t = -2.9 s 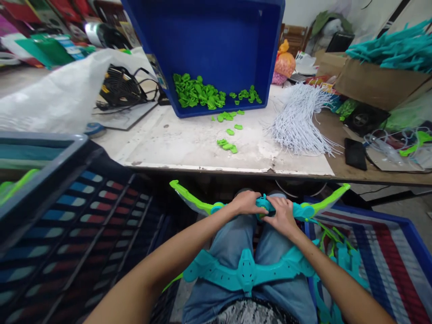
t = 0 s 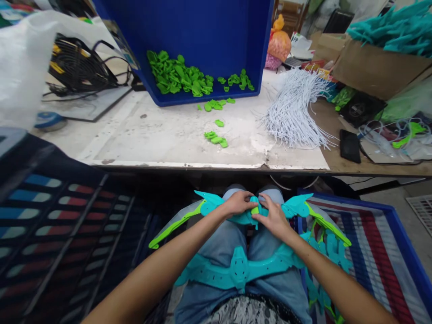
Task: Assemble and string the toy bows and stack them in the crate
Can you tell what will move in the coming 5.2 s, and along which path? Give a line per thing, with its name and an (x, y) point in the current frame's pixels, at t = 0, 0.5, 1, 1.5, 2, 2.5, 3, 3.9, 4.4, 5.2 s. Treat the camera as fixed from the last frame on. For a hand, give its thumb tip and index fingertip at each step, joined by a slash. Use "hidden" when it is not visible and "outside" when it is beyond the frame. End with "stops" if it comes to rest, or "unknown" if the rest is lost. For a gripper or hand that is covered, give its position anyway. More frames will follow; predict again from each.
teal and green toy bow: (240, 269) (240, 269) (241, 263) (250, 247) (252, 250) (254, 253) (254, 249) (251, 255) stops
small green plastic cap: hidden hidden (236, 145) (251, 154) (257, 156) (253, 255) (253, 253) hidden hidden hidden
small green plastic cap: hidden hidden (235, 135) (246, 143) (246, 143) (246, 143) (246, 143) (246, 143) (255, 143) (248, 260)
left hand: (258, 204)/(256, 198) (255, 212)/(256, 201) (227, 284)/(245, 251) (252, 257)/(246, 248) (255, 251)/(249, 246) (255, 243)/(252, 245) (254, 257)/(252, 250) (244, 273)/(260, 258) (248, 256)/(247, 231) (251, 248)/(253, 247)
right hand: (253, 214)/(255, 197) (242, 167)/(240, 164) (237, 140)/(233, 133) (254, 150)/(252, 143) (256, 160)/(252, 154) (258, 263)/(249, 257) (257, 266)/(248, 259) (249, 152)/(248, 146) (253, 144)/(251, 141) (250, 269)/(245, 263)

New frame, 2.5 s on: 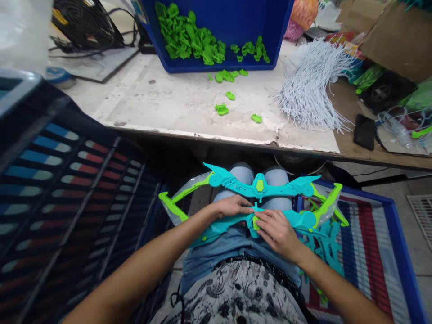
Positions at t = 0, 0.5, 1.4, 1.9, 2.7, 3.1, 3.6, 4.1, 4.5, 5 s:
teal and green toy bow: (260, 187) (260, 187) (260, 187) (260, 187) (260, 187) (260, 187) (260, 187) (260, 187) (260, 187) (250, 190)
teal and green toy bow: (255, 222) (255, 220) (252, 225) (250, 225) (251, 225) (249, 224) (249, 226) (249, 223) (247, 219) (244, 221)
small green plastic cap: (257, 118) (257, 118) (257, 118) (266, 119) (250, 227) (249, 226) (249, 228) (248, 228) (250, 219) (248, 219)
left hand: (257, 212)/(254, 216) (256, 224)/(254, 220) (245, 239)/(261, 227) (250, 224)/(250, 204) (253, 218)/(254, 218) (252, 225)/(256, 217) (252, 228)/(255, 212) (252, 226)/(255, 213) (251, 214)/(250, 203) (239, 185)/(237, 181)
right hand: (259, 229)/(251, 224) (257, 232)/(250, 226) (259, 128)/(258, 122) (263, 121)/(261, 117) (252, 234)/(247, 229) (250, 230)/(248, 227) (250, 232)/(249, 220) (247, 231)/(249, 207) (314, 160)/(308, 157) (324, 137)/(317, 135)

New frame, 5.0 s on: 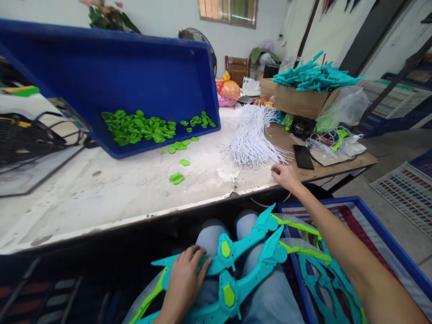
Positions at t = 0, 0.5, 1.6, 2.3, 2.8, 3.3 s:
teal and green toy bow: (229, 298) (229, 298) (218, 295) (225, 299) (221, 305) (222, 304)
white bow string: (271, 166) (308, 201) (334, 217) (340, 245) (329, 270) (313, 309)
left hand: (211, 253)/(210, 246) (297, 220)/(294, 225) (321, 274)/(323, 274) (314, 292)/(307, 307) unknown
right hand: (274, 172)/(269, 171) (301, 196)/(296, 195) (345, 268)/(340, 267) (333, 276)/(342, 257) (327, 268)/(320, 254) (288, 163)/(285, 162)

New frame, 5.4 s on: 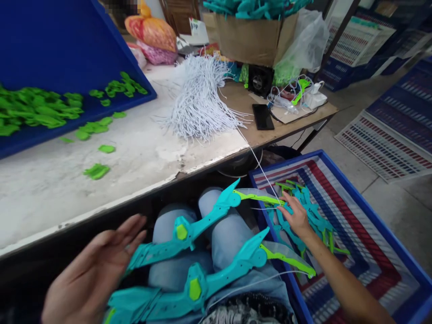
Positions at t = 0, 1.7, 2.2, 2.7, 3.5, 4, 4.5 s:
teal and green toy bow: (182, 235) (182, 235) (191, 239) (194, 232) (200, 222) (189, 229) (109, 303)
white bow string: (259, 165) (143, 301) (130, 310) (117, 320) (108, 300) (113, 315) outside
left hand: (132, 228)/(135, 234) outside/(100, 321) outside/(155, 294) outside/(81, 307) outside outside outside

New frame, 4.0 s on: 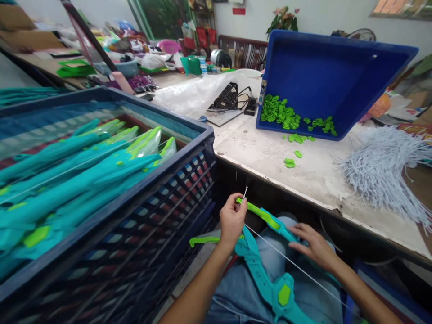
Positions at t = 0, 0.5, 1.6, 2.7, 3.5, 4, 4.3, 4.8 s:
teal and green toy bow: (283, 298) (283, 298) (283, 298) (283, 298) (283, 298) (280, 311) outside outside
white bow string: (296, 265) (289, 279) (319, 272) (324, 280) (295, 268) (282, 262) stops
left hand: (247, 198)/(246, 199) (242, 203)/(244, 202) (246, 188)/(243, 187) (255, 196)/(254, 195) (212, 286)/(213, 290) (215, 275)/(219, 275) (207, 255)/(209, 240) (205, 239)/(207, 212)
right hand: (289, 238)/(283, 225) (240, 192)/(238, 196) (251, 195)/(246, 196) (257, 195)/(253, 194) (240, 211)/(238, 211) (224, 245)/(217, 230) (228, 254)/(226, 233) (230, 258)/(227, 237)

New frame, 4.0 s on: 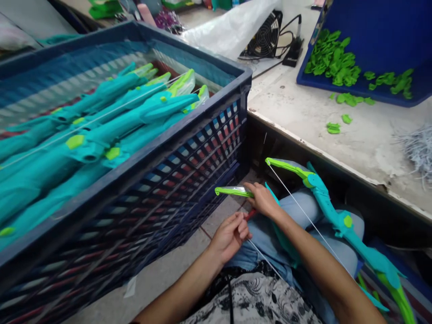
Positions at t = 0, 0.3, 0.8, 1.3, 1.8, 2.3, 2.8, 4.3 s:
teal and green toy bow: (294, 254) (304, 275) (305, 279) (303, 279) (302, 281) (311, 270) (315, 253) (307, 275)
white bow string: (267, 260) (261, 254) (263, 251) (265, 248) (265, 248) (269, 229) (278, 248) (281, 245)
left hand: (244, 214)/(246, 216) (240, 197)/(240, 187) (240, 183)/(239, 162) (247, 180)/(246, 161) (246, 180)/(250, 171) (245, 176)/(249, 173) (250, 165)/(243, 166) (259, 172)/(256, 172)
right hand: (248, 197)/(243, 184) (255, 202)/(252, 187) (257, 206)/(254, 190) (256, 205)/(253, 190) (248, 174)/(243, 174) (275, 145)/(273, 149) (244, 184)/(238, 184) (260, 170)/(255, 175)

